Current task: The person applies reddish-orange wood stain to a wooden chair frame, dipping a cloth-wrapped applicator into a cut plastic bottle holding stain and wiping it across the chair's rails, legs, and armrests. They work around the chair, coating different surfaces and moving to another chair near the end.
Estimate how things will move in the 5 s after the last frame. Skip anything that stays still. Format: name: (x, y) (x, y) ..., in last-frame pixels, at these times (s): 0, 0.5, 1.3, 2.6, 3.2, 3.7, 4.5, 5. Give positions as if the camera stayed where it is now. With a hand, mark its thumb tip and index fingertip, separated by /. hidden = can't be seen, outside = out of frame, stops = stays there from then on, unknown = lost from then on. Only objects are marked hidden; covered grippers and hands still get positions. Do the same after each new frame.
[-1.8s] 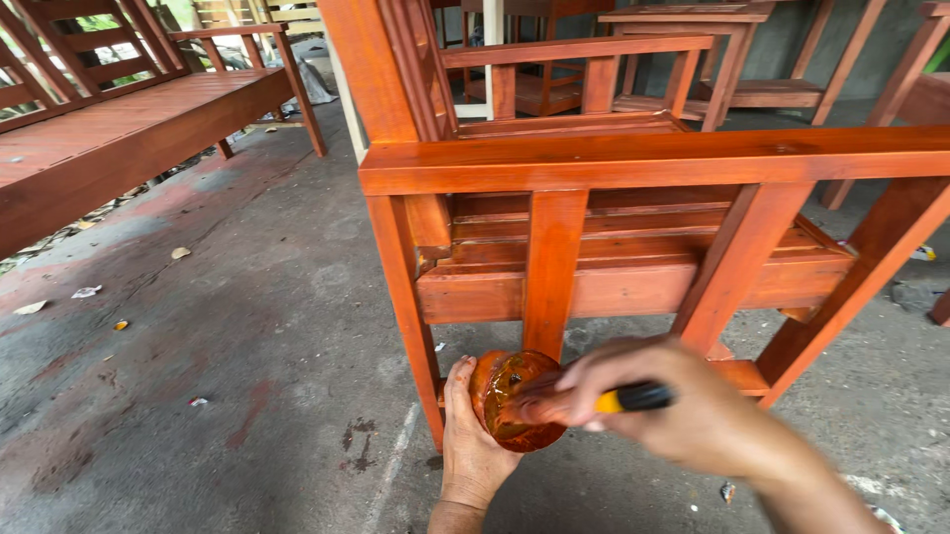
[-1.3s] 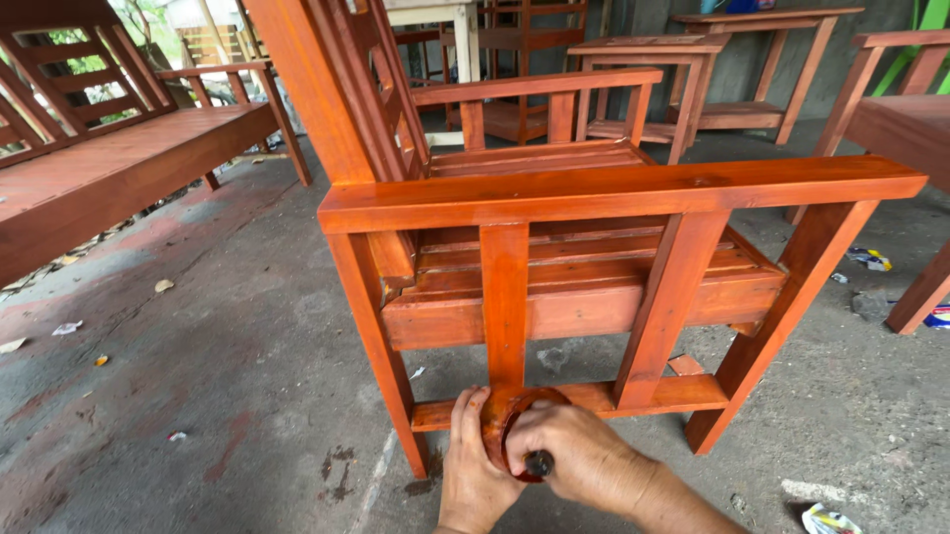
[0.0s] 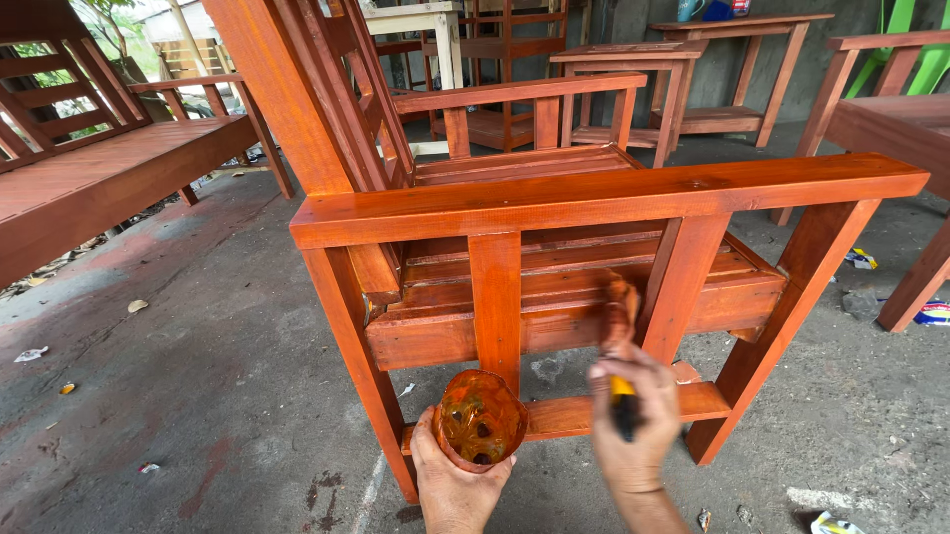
cloth-wrapped brush with yellow-black handle: (619, 356) (658, 362) (648, 396) (648, 381) (647, 334) (615, 323) (680, 378) (630, 371)
right hand: (597, 370)/(606, 363) (645, 374)/(651, 368) (631, 408)/(640, 406) (630, 363)/(643, 370) (624, 336)/(632, 337) (608, 322)/(627, 321) (657, 372)/(671, 380) (612, 379)/(629, 381)

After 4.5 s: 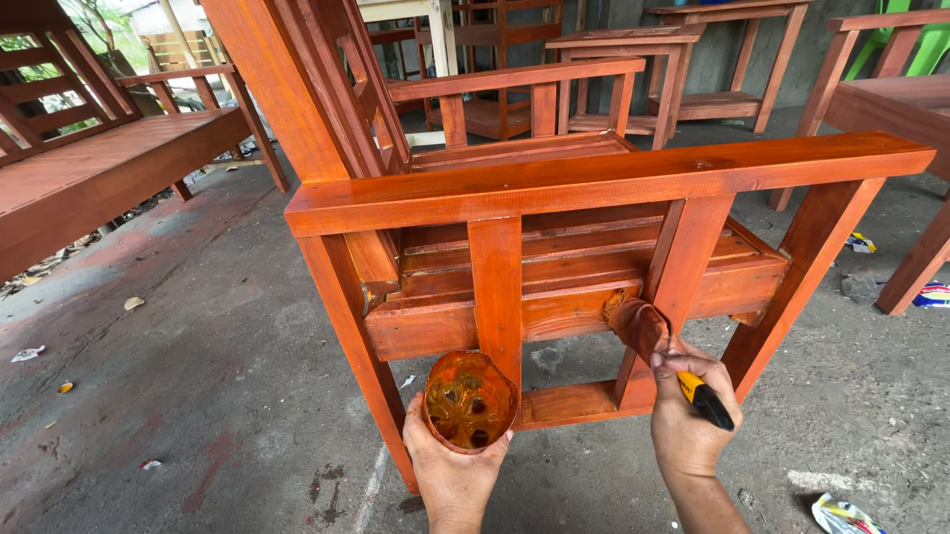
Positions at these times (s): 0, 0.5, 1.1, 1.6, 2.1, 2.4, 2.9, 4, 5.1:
cut plastic bottle of stain: (469, 402) (471, 400) (474, 398) (463, 397) (474, 397) (476, 397) (473, 400) (476, 397) (491, 397)
cloth-wrapped brush with yellow-black handle: (671, 360) (623, 356) (631, 380) (576, 390) (603, 376) (618, 348) (602, 379) (626, 344) (595, 370)
left hand: (510, 431)/(419, 392) (511, 427)/(420, 390) (515, 427)/(421, 387) (506, 422)/(410, 386) (516, 424)/(419, 387) (518, 423)/(421, 389) (513, 427)/(420, 388) (516, 424)/(423, 385) (533, 422)/(441, 382)
right hand: (649, 356)/(662, 363) (606, 364)/(622, 365) (622, 381)/(632, 383) (559, 396)/(566, 398) (580, 379)/(589, 380) (611, 356)/(623, 356) (581, 381)/(592, 379) (611, 352)/(619, 353) (590, 369)/(602, 370)

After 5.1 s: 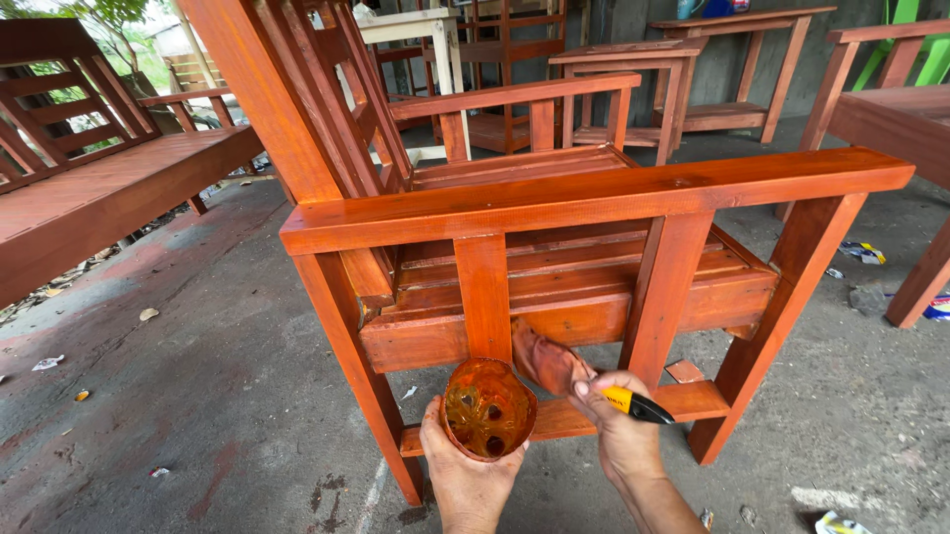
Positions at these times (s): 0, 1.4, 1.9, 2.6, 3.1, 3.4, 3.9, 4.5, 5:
cut plastic bottle of stain: (487, 409) (466, 408) (461, 405) (465, 404) (479, 404) (474, 403) (476, 406) (486, 404) (515, 432)
cloth-wrapped brush with yellow-black handle: (591, 383) (562, 431) (592, 395) (597, 407) (595, 425) (582, 432) (606, 410) (579, 391) (613, 395)
left hand: (528, 435)/(438, 394) (507, 433)/(422, 400) (503, 429)/(413, 399) (509, 429)/(418, 393) (521, 428)/(429, 393) (516, 429)/(425, 393) (518, 431)/(422, 394) (529, 429)/(433, 388) (548, 464)/(464, 394)
right hand: (586, 382)/(598, 383) (548, 431)/(556, 432) (576, 385)/(587, 384) (585, 411)/(590, 405) (592, 466)/(578, 438) (590, 453)/(575, 436) (589, 405)/(597, 406) (598, 414)/(583, 393) (603, 409)/(605, 402)

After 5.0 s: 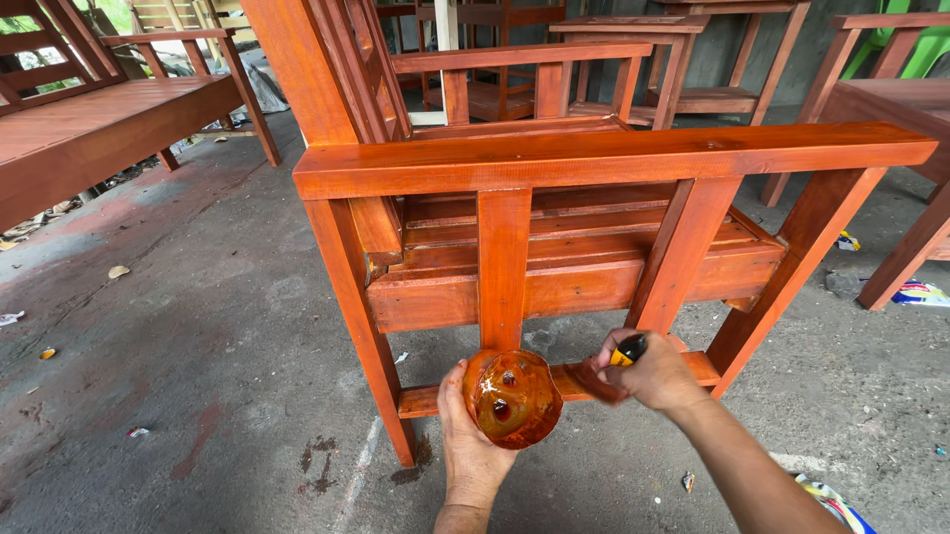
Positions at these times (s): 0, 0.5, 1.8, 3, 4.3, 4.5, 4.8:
cut plastic bottle of stain: (512, 398) (526, 399) (536, 379) (530, 372) (539, 378) stops
cloth-wrapped brush with yellow-black handle: (609, 365) (557, 425) (648, 257) (596, 236) (616, 243) (619, 238) (633, 238)
left hand: (542, 428)/(463, 359) (566, 437)/(493, 362) (566, 410)/(486, 352) (561, 383)/(481, 349) (572, 392)/(491, 349) stops
right hand: (597, 378)/(601, 371) (553, 442)/(544, 441) (651, 289)/(637, 279) (595, 265)/(582, 236) (613, 275)/(605, 252) (616, 269)/(608, 238) (618, 268)/(615, 244)

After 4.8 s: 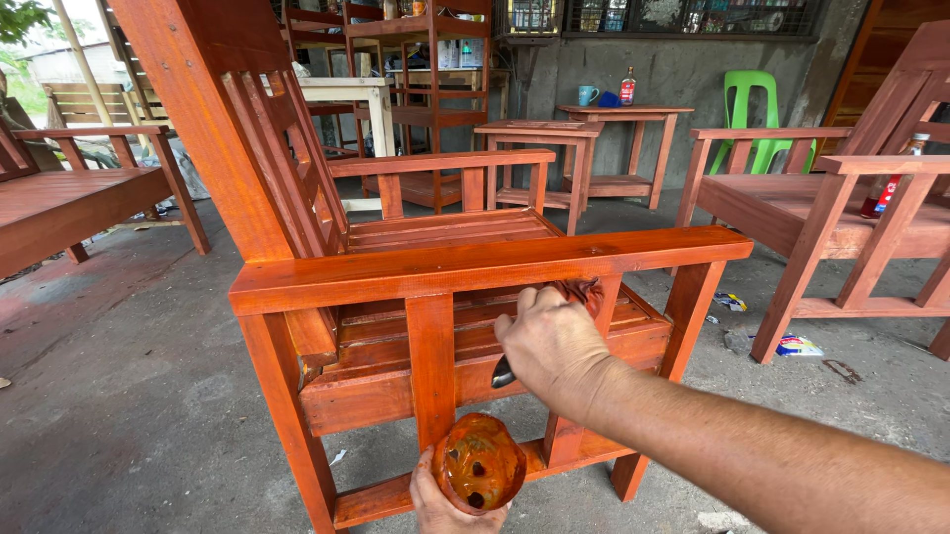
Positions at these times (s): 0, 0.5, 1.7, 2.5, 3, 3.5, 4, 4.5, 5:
cut plastic bottle of stain: (478, 463) (476, 467) (437, 463) (415, 463) (431, 469) (418, 485) (427, 477) (449, 470) (422, 478)
cloth-wrapped brush with yellow-black handle: (546, 328) (548, 340) (539, 382) (547, 434) (546, 467) (510, 444) (532, 446) (550, 411) (526, 473)
left hand: (512, 478)/(431, 441) (510, 481)/(422, 444) (477, 483)/(386, 447) (461, 482)/(360, 458) (474, 490)/(375, 459) (461, 502)/(360, 469) (473, 498)/(371, 461) (494, 492)/(396, 453) (468, 497)/(369, 463)
right hand: (537, 356)/(531, 333) (536, 384)/(542, 356) (538, 419)/(541, 409) (561, 467)/(558, 454) (548, 506)/(545, 488) (517, 460)/(507, 446) (538, 450)/(531, 448) (547, 429)/(542, 414) (531, 489)/(520, 466)

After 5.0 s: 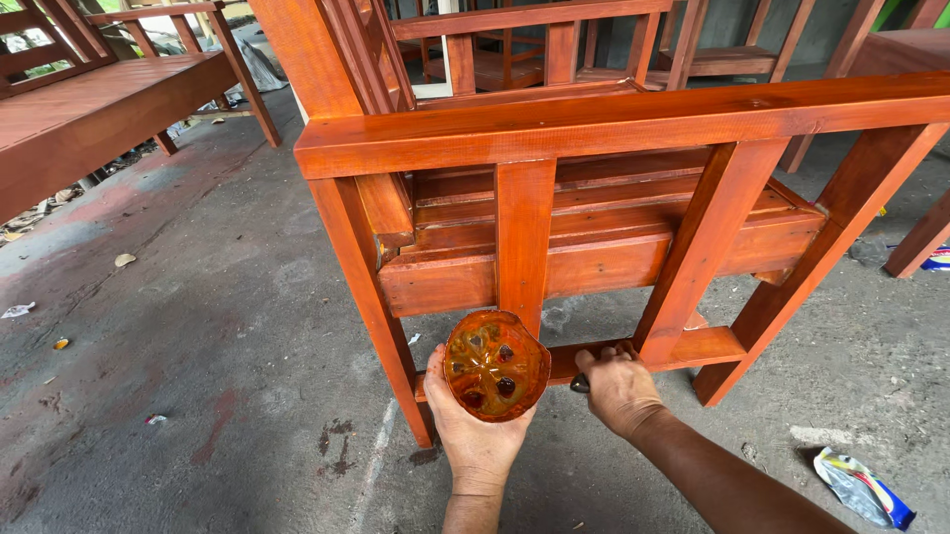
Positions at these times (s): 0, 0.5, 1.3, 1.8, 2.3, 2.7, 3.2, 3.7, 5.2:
cut plastic bottle of stain: (496, 366) (530, 363) (516, 359) (498, 363) (489, 367) (484, 365) (486, 364) (492, 367) (497, 362)
cloth-wrapped brush with yellow-black handle: (597, 371) (603, 363) (607, 371) (598, 382) (603, 357) (638, 350) (617, 365) (662, 313) (593, 328)
left hand: (542, 389)/(444, 348) (573, 390)/(473, 341) (565, 384)/(462, 340) (546, 389)/(441, 345) (536, 388)/(436, 346) (529, 385)/(427, 349) (534, 387)/(437, 347) (536, 390)/(444, 344) (541, 382)/(445, 343)
right hand: (601, 386)/(591, 365) (613, 368)/(603, 352) (605, 395)/(594, 372) (601, 395)/(595, 370) (602, 369)/(598, 360) (626, 356)/(635, 353) (599, 356)/(604, 354) (646, 309)/(661, 317) (575, 332)/(587, 331)

